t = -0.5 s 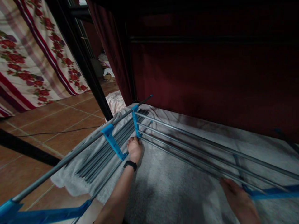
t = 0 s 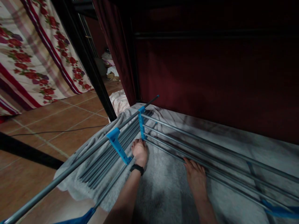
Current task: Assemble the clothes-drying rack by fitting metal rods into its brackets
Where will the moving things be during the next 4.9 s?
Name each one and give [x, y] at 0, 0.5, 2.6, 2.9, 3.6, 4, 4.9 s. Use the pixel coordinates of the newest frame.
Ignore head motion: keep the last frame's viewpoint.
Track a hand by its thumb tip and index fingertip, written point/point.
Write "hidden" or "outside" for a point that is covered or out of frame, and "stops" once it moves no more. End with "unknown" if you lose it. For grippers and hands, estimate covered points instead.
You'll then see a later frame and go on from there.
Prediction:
gray metal drying rack with blue brackets: [189, 145] [190, 146] [197, 147] [199, 146] [200, 147] [199, 146] [197, 148]
right hand: [187, 166]/[183, 159] [187, 166]/[183, 159] [185, 160]/[186, 159] [188, 162]/[189, 160] [282, 223]/[285, 218] [269, 208]/[271, 208] [270, 210]/[270, 209]

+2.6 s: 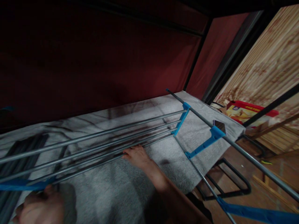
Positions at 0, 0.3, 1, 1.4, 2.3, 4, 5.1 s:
gray metal drying rack with blue brackets: [126, 137] [127, 135] [127, 135] [127, 135] [127, 137] [132, 136] [136, 133]
right hand: [122, 158]/[124, 155] [125, 156]/[126, 154] [178, 139]/[178, 135] [174, 137]/[175, 135] [174, 137]/[174, 136] unknown

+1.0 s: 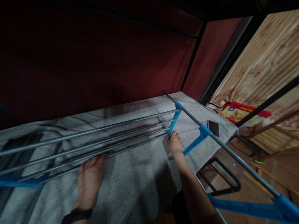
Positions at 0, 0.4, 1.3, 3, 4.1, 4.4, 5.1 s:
gray metal drying rack with blue brackets: [121, 134] [122, 134] [121, 136] [124, 134] [128, 131] [128, 131] [111, 137]
left hand: [102, 161]/[106, 155] [100, 162]/[105, 155] [100, 162]/[105, 156] [84, 141]/[82, 130] [82, 139]/[84, 128] [82, 139]/[85, 130] [86, 138]/[88, 130]

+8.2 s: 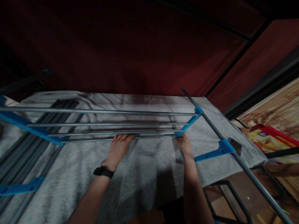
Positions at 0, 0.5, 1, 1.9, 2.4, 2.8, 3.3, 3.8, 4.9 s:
gray metal drying rack with blue brackets: [128, 124] [128, 125] [128, 125] [129, 126] [129, 125] [131, 124] [129, 124] [127, 125] [142, 122]
left hand: [129, 141]/[134, 137] [129, 140]/[134, 137] [130, 140]/[134, 137] [123, 143]/[126, 138] [82, 146]/[82, 146] [61, 148]/[58, 143] [59, 146]/[58, 145] [35, 134]/outside [128, 116]/[135, 110]
right hand: [177, 139]/[177, 133] [177, 137]/[178, 132] [177, 138]/[179, 132] [176, 138]/[179, 134] [175, 138]/[179, 134] [175, 137]/[180, 134] [175, 138]/[180, 135] [181, 130]/[185, 124] [186, 121]/[192, 114]

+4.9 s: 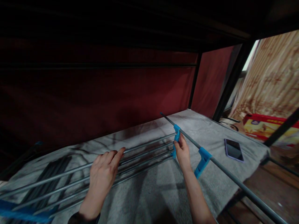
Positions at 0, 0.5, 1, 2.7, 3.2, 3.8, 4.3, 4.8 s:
gray metal drying rack with blue brackets: [133, 158] [134, 157] [134, 159] [127, 163] [123, 164] [123, 163] [125, 162] [126, 162]
left hand: [118, 158]/[124, 149] [119, 157]/[124, 148] [120, 157]/[125, 149] [69, 218]/[66, 220] outside/[54, 219] outside/[57, 219] outside/[57, 223] outside/[62, 220]

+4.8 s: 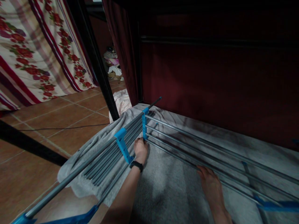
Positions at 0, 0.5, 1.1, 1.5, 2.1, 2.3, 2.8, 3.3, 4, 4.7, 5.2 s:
gray metal drying rack with blue brackets: [192, 146] [192, 147] [191, 147] [190, 146] [192, 146] [192, 145] [191, 145] [194, 148] [214, 154] [222, 157] [226, 158]
left hand: [145, 143]/[146, 143] [145, 143]/[146, 143] [145, 143]/[146, 141] [147, 139]/[146, 140] [148, 138]/[146, 140] [147, 138]/[145, 140] [148, 138]/[145, 140] [148, 132]/[142, 124] [177, 140]/[180, 126] [205, 142]/[216, 141] [210, 142]/[218, 140]
right hand: [201, 173]/[196, 168] [201, 172]/[198, 169] [203, 174]/[202, 168] [234, 194]/[226, 189] [263, 213]/[262, 203] [263, 213]/[260, 203] [259, 207]/[259, 200] [287, 198]/outside outside outside outside

